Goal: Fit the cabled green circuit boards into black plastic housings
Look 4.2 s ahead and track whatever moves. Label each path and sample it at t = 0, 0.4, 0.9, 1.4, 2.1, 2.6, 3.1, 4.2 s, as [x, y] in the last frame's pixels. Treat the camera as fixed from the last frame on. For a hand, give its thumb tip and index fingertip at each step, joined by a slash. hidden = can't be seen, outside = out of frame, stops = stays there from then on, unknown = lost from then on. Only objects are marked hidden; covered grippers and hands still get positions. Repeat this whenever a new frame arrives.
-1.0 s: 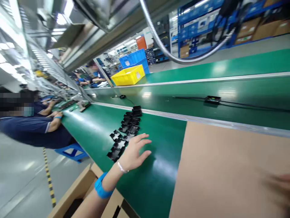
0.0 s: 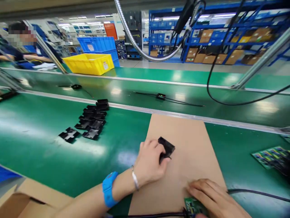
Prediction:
cabled green circuit board: hidden [198, 205] [183, 184] [172, 168] [172, 172] [172, 172] [172, 170] [176, 171]
black plastic housing: [163, 156] [181, 173] [180, 167] [172, 170] [173, 171] [174, 171] [174, 170] [178, 171]
black plastic housing: [167, 146] [179, 147] stops
left hand: [166, 161]/[163, 156] [191, 173]/[185, 159] [185, 179]/[183, 183] [162, 168]/[167, 167] [168, 179]/[172, 162] [167, 174]/[172, 162] [167, 164]/[165, 171] [167, 164]/[170, 167]

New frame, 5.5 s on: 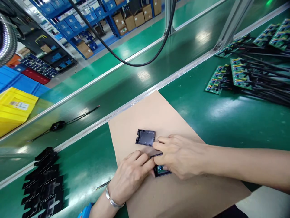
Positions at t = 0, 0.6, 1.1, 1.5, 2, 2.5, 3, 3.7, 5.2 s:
cabled green circuit board: [161, 168] [161, 168] [162, 166] [162, 164] [166, 161] [165, 161] [165, 161] [164, 161] [163, 160]
black plastic housing: [161, 169] [161, 169] [162, 168] [162, 166] [167, 163] [167, 162] [166, 162] [165, 162] [164, 161]
left hand: [155, 167]/[152, 167] [159, 176]/[158, 165] [159, 177]/[157, 164] [159, 177]/[154, 164] [164, 182]/[171, 168] [163, 176]/[171, 167] [162, 177]/[171, 169] [160, 178]/[170, 170] [158, 175]/[169, 159]
right hand: [166, 167]/[163, 165] [167, 168]/[163, 165] [165, 166]/[164, 164] [166, 158]/[165, 161] [188, 158]/[182, 154] [185, 157]/[188, 162] [180, 158]/[182, 167] [179, 159]/[179, 163] [181, 155]/[173, 154]

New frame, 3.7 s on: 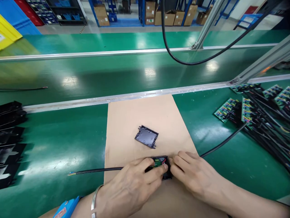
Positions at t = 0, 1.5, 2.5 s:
left hand: [152, 183]/[164, 177] [151, 180]/[165, 166] [150, 185]/[154, 159]
right hand: [177, 169]/[173, 173] [182, 167]/[171, 163] [193, 164]/[190, 159]

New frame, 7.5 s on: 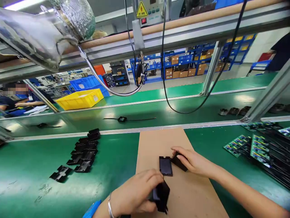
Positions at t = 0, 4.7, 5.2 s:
panel of cabled green circuit boards: [260, 149] [239, 141] [225, 174]
right hand: [180, 158]/[171, 151] outside/[288, 170] unknown

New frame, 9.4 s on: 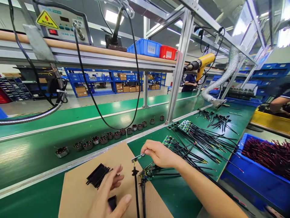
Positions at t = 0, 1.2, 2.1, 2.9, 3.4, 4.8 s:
black plastic housing: hidden hidden [97, 217] [98, 217] [101, 215] [107, 213]
cabled green circuit board: [138, 157] [104, 213] [102, 217] outside [104, 217] [110, 212]
left hand: [126, 191]/[121, 168] outside outside/[102, 207] outside outside outside
right hand: [146, 152]/[142, 157] outside/[104, 208] [112, 216]/[104, 216] [109, 212]/outside [108, 213]/outside outside/[113, 201]

